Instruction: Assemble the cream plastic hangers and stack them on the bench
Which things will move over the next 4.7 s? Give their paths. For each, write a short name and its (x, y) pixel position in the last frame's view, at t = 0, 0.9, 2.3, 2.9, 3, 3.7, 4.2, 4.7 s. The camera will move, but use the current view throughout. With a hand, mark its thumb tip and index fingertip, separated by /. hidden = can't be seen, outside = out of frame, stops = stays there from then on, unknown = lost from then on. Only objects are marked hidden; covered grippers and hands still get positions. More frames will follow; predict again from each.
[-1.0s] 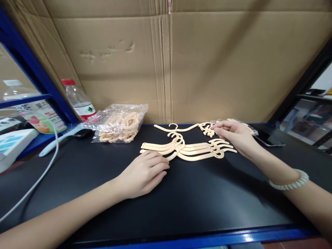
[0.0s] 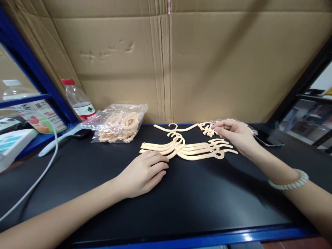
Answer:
cream plastic hanger: (175, 131) (175, 131) (175, 131) (175, 131) (175, 131) (175, 131) (175, 130) (176, 119)
left hand: (163, 172)/(170, 170) (150, 144)/(143, 149) (140, 152)/(137, 154) (141, 150)/(138, 153) (141, 148)/(139, 152) (158, 134)/(166, 132) (168, 132)/(167, 129) (166, 124)/(165, 124)
right hand: (212, 128)/(214, 130) (214, 128)/(214, 128) (216, 127)/(215, 127) (216, 126)/(216, 126) (218, 123)/(217, 124) (203, 126)/(203, 127) (199, 128)/(204, 131) (205, 121)/(205, 122)

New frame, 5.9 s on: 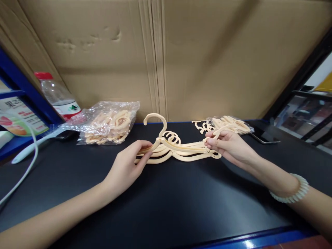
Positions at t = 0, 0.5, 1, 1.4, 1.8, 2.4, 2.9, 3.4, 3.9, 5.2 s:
cream plastic hanger: (162, 140) (162, 142) (163, 143) (162, 144) (162, 143) (161, 138) (154, 133) (172, 152) (175, 155) (173, 151)
left hand: (152, 152)/(151, 148) (151, 153)/(150, 150) (151, 154)/(151, 151) (151, 155)/(151, 153) (150, 155)/(151, 153) (152, 155)/(152, 151) (148, 151)/(147, 149) (155, 168)/(158, 167) (155, 168)/(158, 167) (167, 168)/(166, 149)
right hand: (208, 140)/(207, 136) (207, 143)/(212, 146) (207, 145)/(209, 146) (206, 146)/(212, 147) (205, 148)/(213, 146) (205, 144)/(211, 145) (225, 123)/(224, 128) (231, 154)/(237, 156) (230, 151)/(236, 153) (189, 159)/(189, 136)

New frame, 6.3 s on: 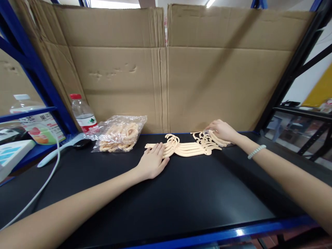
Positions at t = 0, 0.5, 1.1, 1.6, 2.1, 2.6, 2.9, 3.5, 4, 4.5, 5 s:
bunch of small cream hanger parts: (202, 137) (200, 137) (194, 135) (195, 135) (191, 135) stops
right hand: (212, 130)/(205, 131) (209, 136)/(199, 137) (197, 135)/(199, 136) (213, 136)/(207, 139) (198, 137)/(198, 137) (185, 158)/(185, 144) (186, 152)/(185, 141) (189, 149)/(187, 139) (209, 131)/(205, 132) (219, 127)/(214, 128) (218, 128)/(214, 129)

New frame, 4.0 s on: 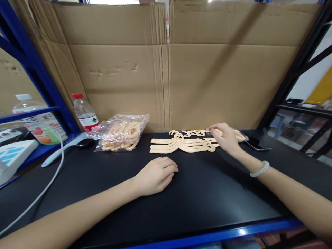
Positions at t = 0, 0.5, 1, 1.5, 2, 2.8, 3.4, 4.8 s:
cream plastic hanger: (179, 147) (179, 147) (179, 147) (179, 147) (179, 147) (179, 147) hidden (200, 148)
cream curved hanger end piece: hidden hidden hidden hidden hidden hidden (172, 147) (146, 145)
left hand: (174, 174)/(179, 174) (173, 173)/(180, 174) (173, 173)/(179, 174) (173, 174)/(179, 174) (173, 173)/(179, 174) (173, 174)/(179, 174) (175, 158)/(174, 152) (161, 150)/(159, 150)
right hand: (213, 129)/(208, 131) (222, 125)/(217, 126) (221, 126)/(217, 127) (219, 128)/(214, 130) (211, 132)/(207, 133) (202, 134)/(203, 136) (175, 149)/(178, 149) (196, 150)/(199, 157)

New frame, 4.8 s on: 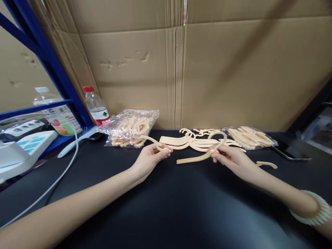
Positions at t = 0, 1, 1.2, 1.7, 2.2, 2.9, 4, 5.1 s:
cream plastic hanger: (216, 151) (221, 151) (221, 153) (219, 158) (220, 160) (215, 152) (196, 162) (195, 159)
cream curved hanger end piece: (155, 143) (165, 151) (166, 152) (162, 150) (159, 150) (162, 166) (143, 161) (149, 160)
left hand: (172, 151)/(169, 150) (176, 164)/(171, 160) (176, 164)/(172, 161) (178, 163)/(168, 160) (176, 162)/(168, 159) (193, 204)/(201, 203) (168, 164)/(170, 167) (186, 196)/(194, 193)
right hand: (212, 154)/(216, 161) (217, 155)/(215, 162) (217, 156)/(215, 163) (216, 160)/(214, 169) (216, 161)/(212, 164) (208, 153)/(211, 155) (224, 168)/(225, 169) (228, 155)/(226, 155)

